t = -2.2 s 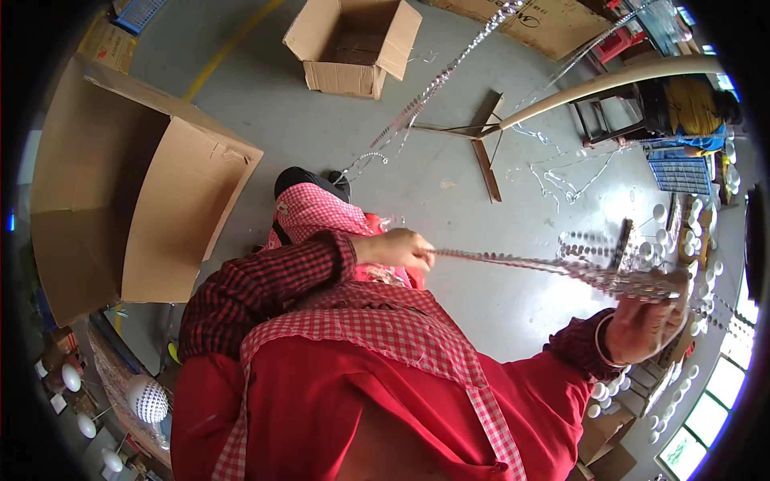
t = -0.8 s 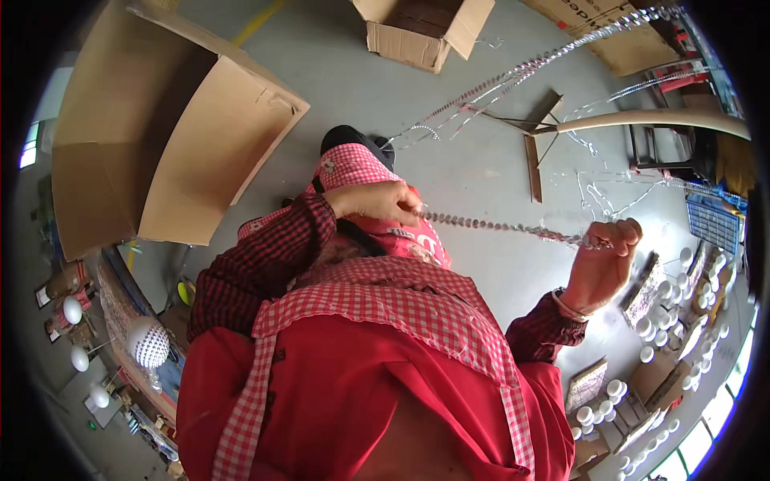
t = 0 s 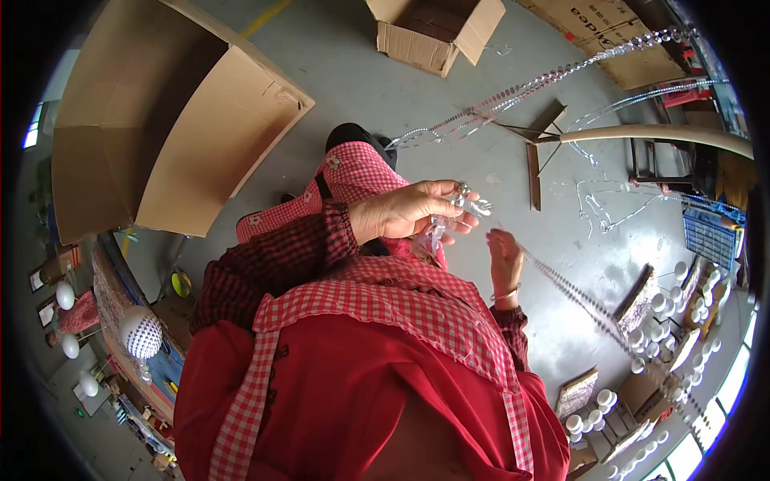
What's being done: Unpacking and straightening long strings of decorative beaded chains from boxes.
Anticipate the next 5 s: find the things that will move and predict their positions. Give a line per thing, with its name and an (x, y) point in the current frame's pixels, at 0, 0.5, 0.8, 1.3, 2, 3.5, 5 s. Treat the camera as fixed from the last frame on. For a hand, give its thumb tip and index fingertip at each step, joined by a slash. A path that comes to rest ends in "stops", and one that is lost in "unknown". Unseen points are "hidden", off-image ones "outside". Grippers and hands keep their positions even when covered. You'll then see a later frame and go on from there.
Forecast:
silver beaded chain: (553, 277) (551, 281) (556, 263) (566, 252) (558, 281) (556, 294) (557, 269)
bunch of shiny plastic scraps: (439, 224) (445, 227) (457, 226) (449, 222) (431, 215) (427, 220) (425, 243)
left hand: (461, 208)/(475, 201) (459, 215)/(469, 205) (454, 211)/(465, 200) (451, 209)/(458, 204) (441, 206)/(441, 209) (435, 201)/(436, 209) (440, 221)/(444, 227)
right hand: (495, 239)/(493, 231) (461, 231)/(463, 227) (483, 220)/(482, 220) (466, 228)/(477, 210) (522, 211)/(517, 215) (469, 220)/(471, 221) (465, 218)/(460, 214)

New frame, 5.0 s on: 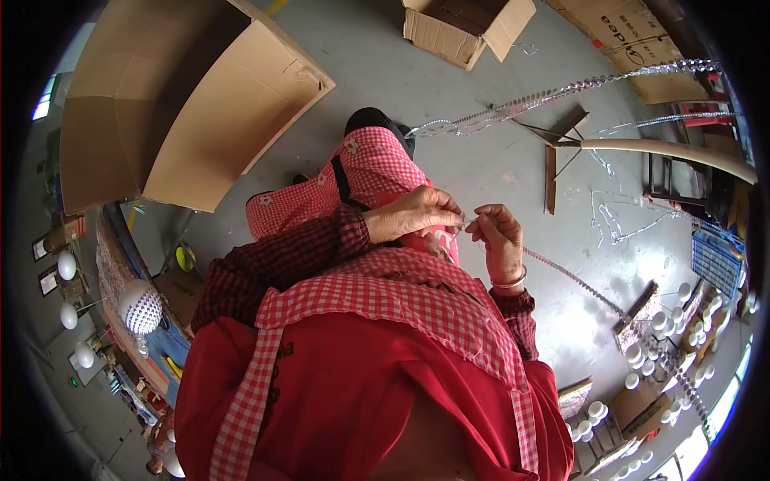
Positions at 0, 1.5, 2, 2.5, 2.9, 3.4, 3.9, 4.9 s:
silver beaded chain: (571, 278) (568, 288) (570, 285) (573, 265) (568, 254) (566, 289) (565, 279) (558, 285)
bunch of shiny plastic scraps: (442, 238) (439, 238) (439, 227) (439, 215) (439, 205) (441, 214) (435, 227) (432, 235)
left hand: (459, 217)/(462, 223) (462, 224)/(464, 222) (454, 219)/(458, 213) (449, 214)/(450, 209) (442, 184)/(449, 194) (444, 187)/(445, 198) (451, 205)/(452, 213) (444, 208)/(447, 216)
right hand: (484, 216)/(480, 211) (507, 212)/(503, 209) (530, 211)/(525, 205) (531, 217)/(524, 211) (479, 215)/(472, 214) (462, 218)/(461, 214) (456, 222)/(458, 218) (449, 223)/(454, 211)

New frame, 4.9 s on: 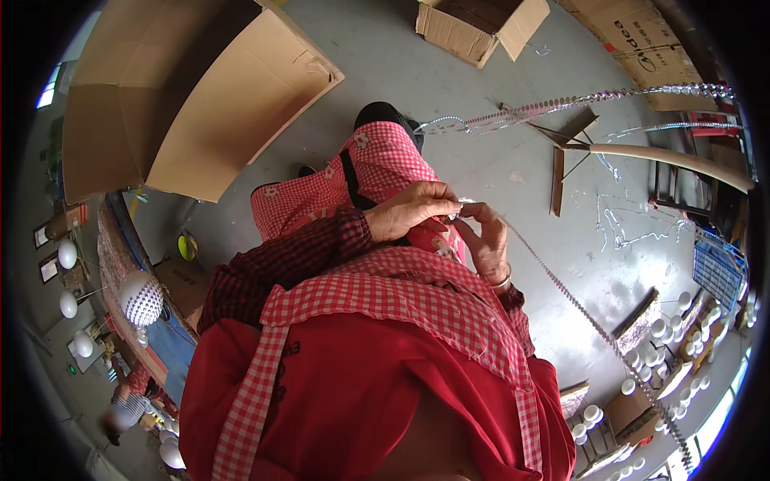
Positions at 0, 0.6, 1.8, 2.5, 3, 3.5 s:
silver beaded chain: (565, 291) (572, 276) (575, 298) (562, 304) stops
bunch of shiny plastic scraps: (442, 234) (442, 236) (452, 188) (448, 226) (183, 93) hidden
left hand: (455, 208)/(458, 216) (453, 206)/(456, 211) (479, 235)/(484, 220) (465, 211)/(470, 209) (156, 71)/(155, 71) (286, 116)/(284, 107)
right hand: (459, 222)/(464, 211) (462, 221)/(464, 210) (498, 241)/(498, 237) (482, 199)/(482, 196) (437, 166)/(437, 155) (517, 123)/(532, 106)

